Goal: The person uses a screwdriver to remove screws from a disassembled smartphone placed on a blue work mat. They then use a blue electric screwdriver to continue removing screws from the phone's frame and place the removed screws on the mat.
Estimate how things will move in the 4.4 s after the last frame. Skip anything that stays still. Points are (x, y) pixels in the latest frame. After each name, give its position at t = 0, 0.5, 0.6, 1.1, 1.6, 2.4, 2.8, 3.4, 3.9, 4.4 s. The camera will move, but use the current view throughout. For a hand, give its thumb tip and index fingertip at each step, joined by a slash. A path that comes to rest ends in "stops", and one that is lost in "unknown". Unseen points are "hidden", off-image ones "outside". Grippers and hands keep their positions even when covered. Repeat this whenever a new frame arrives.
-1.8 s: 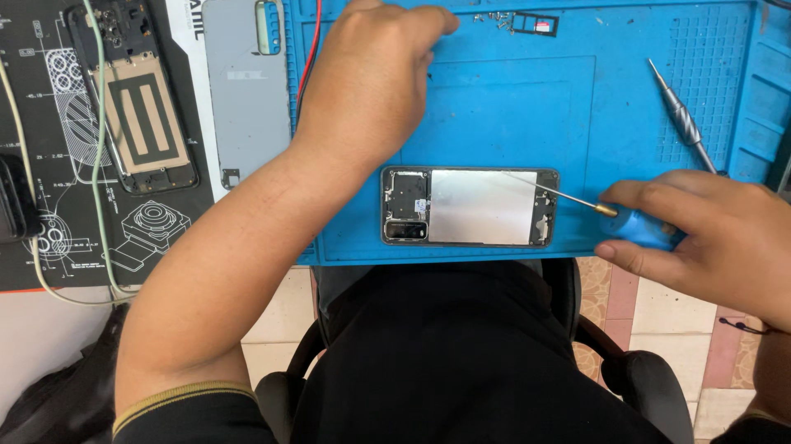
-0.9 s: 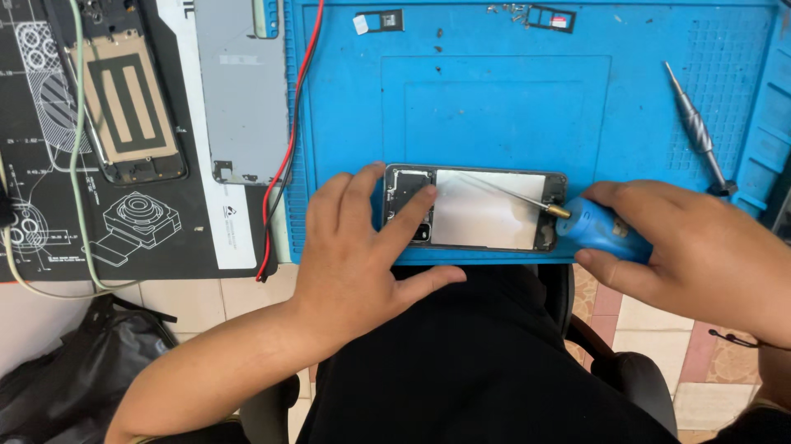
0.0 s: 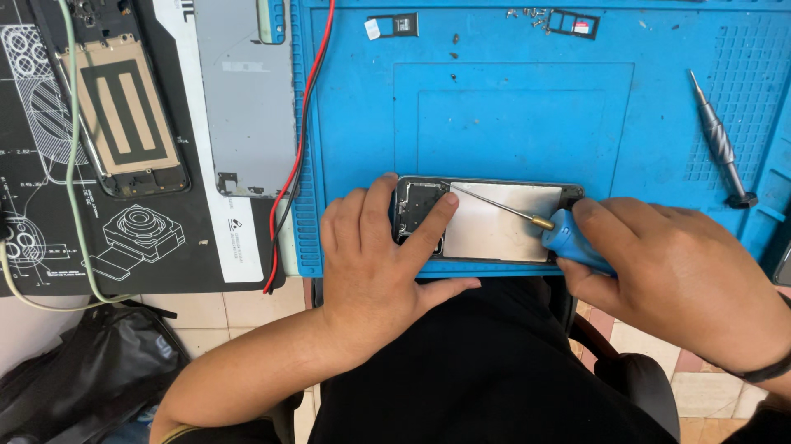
blue electric screwdriver: (571, 238) (576, 241) (578, 243) (561, 232) (588, 234) (579, 239) (593, 241) (598, 243) (592, 238) (594, 237)
right hand: (568, 270)/(583, 214) (569, 271)/(590, 219) (574, 273)/(596, 222) (561, 262)/(580, 210) (592, 266)/(607, 214) (578, 270)/(604, 226) (592, 267)/(619, 225) (596, 271)/(622, 228) (589, 265)/(620, 226) (594, 259)/(621, 223)

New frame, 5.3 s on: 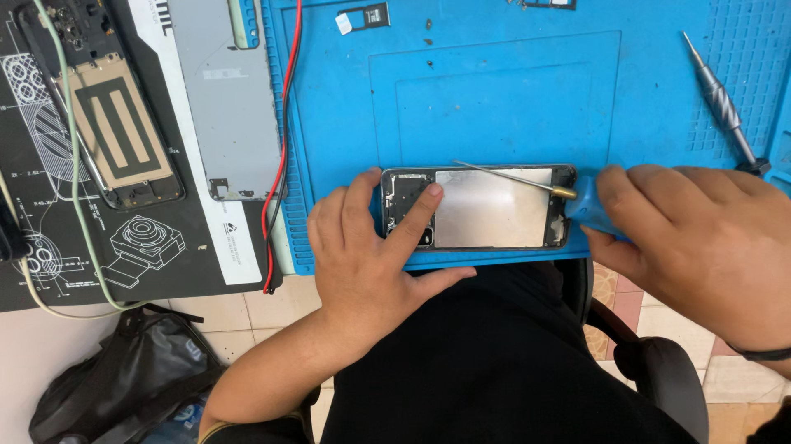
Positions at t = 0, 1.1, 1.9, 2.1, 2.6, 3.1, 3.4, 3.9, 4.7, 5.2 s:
blue electric screwdriver: (590, 203) (623, 223) (622, 224) (616, 220) (616, 215) (644, 210) (656, 207) (654, 198) (613, 196) (639, 209)
left hand: (470, 271)/(437, 184) (473, 273)/(437, 187) (473, 254)/(434, 185) (473, 254)/(433, 183) (475, 256)/(435, 182) (473, 254)/(434, 183) (474, 256)/(434, 183) (474, 257)/(437, 182) (474, 255)/(435, 183) (472, 263)/(427, 187)
right hand: (595, 239)/(615, 185) (617, 244)/(640, 199) (614, 249)/(632, 200) (612, 244)/(631, 199) (614, 236)/(631, 194) (644, 232)/(658, 186) (649, 220)/(664, 177) (645, 220)/(659, 167) (617, 227)/(626, 168) (624, 230)/(639, 174)

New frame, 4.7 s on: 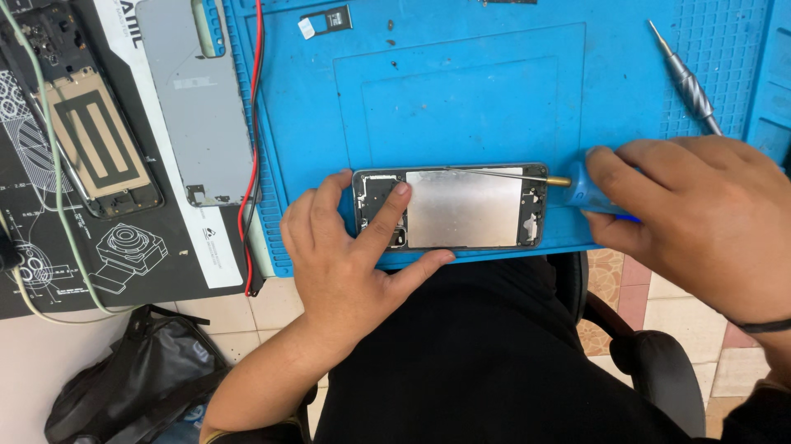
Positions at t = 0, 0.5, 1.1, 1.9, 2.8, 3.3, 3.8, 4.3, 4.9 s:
blue electric screwdriver: (587, 190) (614, 202) (599, 269) (601, 301) (600, 308) (602, 314) (535, 336) (542, 343) (605, 312)
left hand: (449, 253)/(403, 182) (445, 261)/(394, 186) (466, 275)/(462, 254) (453, 316)/(456, 298) (444, 323)/(449, 309) (457, 330)/(459, 311) (448, 357)/(450, 337) (433, 369)/(432, 357) (375, 129)/(343, 137)
right hand: (594, 221)/(598, 161) (602, 224)/(612, 167) (587, 301)/(559, 244) (609, 325)/(571, 285) (593, 337)/(570, 291) (590, 343)/(558, 302) (503, 350)/(484, 339) (509, 360)/(499, 349) (571, 317)/(562, 309)

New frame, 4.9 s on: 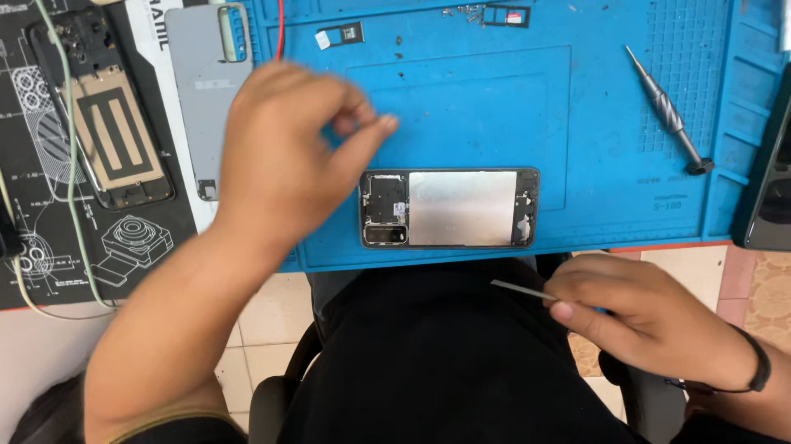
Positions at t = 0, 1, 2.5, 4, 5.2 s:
blue electric screwdriver: (593, 310) (693, 204) (607, 243) (581, 316) (565, 320)
left hand: (382, 128)/(353, 133) (434, 258)/(423, 162) (523, 300)/(533, 224) (520, 302)/(543, 238) (507, 298)/(540, 247)
right hand: (561, 314)/(553, 308) (672, 216)/(722, 132) (595, 266)/(604, 201) (564, 327)/(581, 285) (556, 342)/(555, 279)

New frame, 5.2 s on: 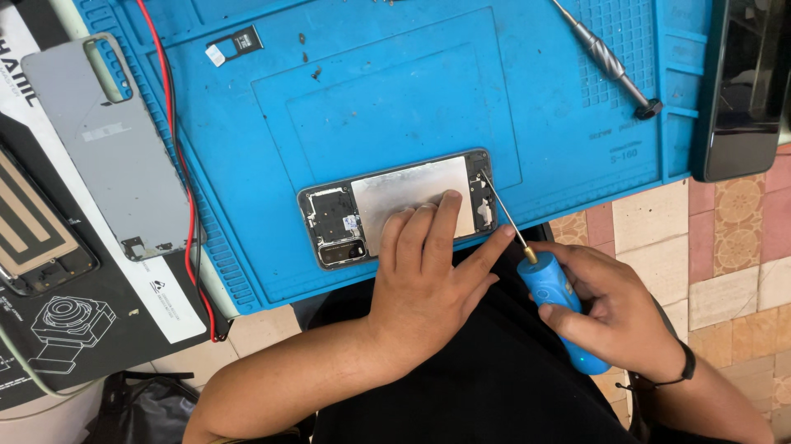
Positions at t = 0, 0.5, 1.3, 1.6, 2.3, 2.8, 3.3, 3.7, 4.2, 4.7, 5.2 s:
blue electric screwdriver: (552, 286) (549, 286) (538, 281) (537, 276) (537, 276) (538, 275) (573, 278) (589, 305) (566, 312) (586, 310) (639, 256)
left hand: (492, 278)/(513, 225) (484, 268)/(511, 221) (489, 267)/(513, 222) (490, 269)/(512, 223) (486, 270)/(509, 225) (488, 270)/(508, 226) (496, 281)/(488, 243) (482, 308)/(484, 282) (452, 346)/(457, 319) (430, 351)/(431, 321) (312, 67)/(282, 81)
right hand: (549, 309)/(535, 247) (546, 310)/(531, 247) (536, 303)/(521, 243) (536, 299)/(520, 240) (535, 300)/(518, 238) (537, 300)/(520, 239) (569, 306)/(545, 236) (567, 331)/(536, 295) (541, 334)/(522, 314) (576, 321)/(559, 297) (617, 270)/(607, 244)

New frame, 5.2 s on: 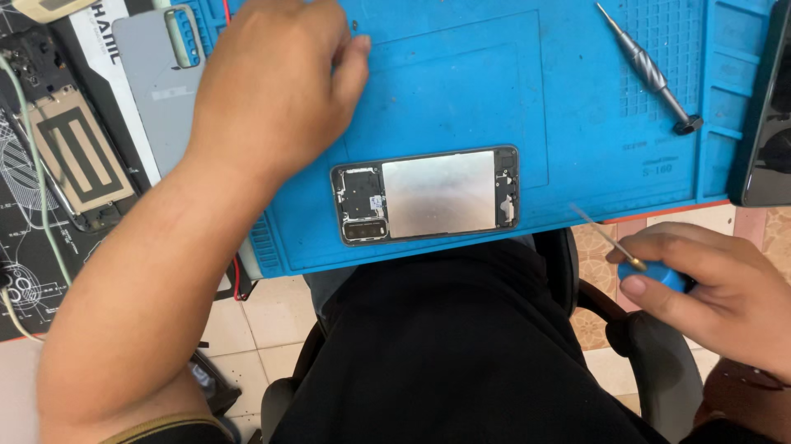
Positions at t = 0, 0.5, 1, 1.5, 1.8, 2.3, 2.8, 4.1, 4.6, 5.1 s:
blue electric screwdriver: (658, 277) (630, 283) (585, 282) (553, 261) (546, 260) (540, 266) (542, 262) (532, 266) (544, 250) (534, 254)
opened smartphone with silver plate: (425, 195) (428, 189) (394, 144) (389, 153) stops
left hand: (352, 52)/(323, 62) (450, 230)/(470, 134) (444, 216)/(437, 151) (471, 276)/(511, 197) (467, 264)/(513, 192) (463, 255)/(508, 191) (466, 250)/(504, 191) (466, 259)/(500, 197) (472, 250)/(505, 188) (472, 253)/(506, 191)
right hand: (632, 289)/(625, 262) (624, 297)/(592, 243) (582, 282)/(555, 235) (547, 273)/(535, 247) (535, 268)/(532, 252) (522, 278)/(554, 245) (526, 271)/(553, 246) (517, 277)/(543, 250) (527, 262)/(555, 236) (513, 265)/(550, 237)

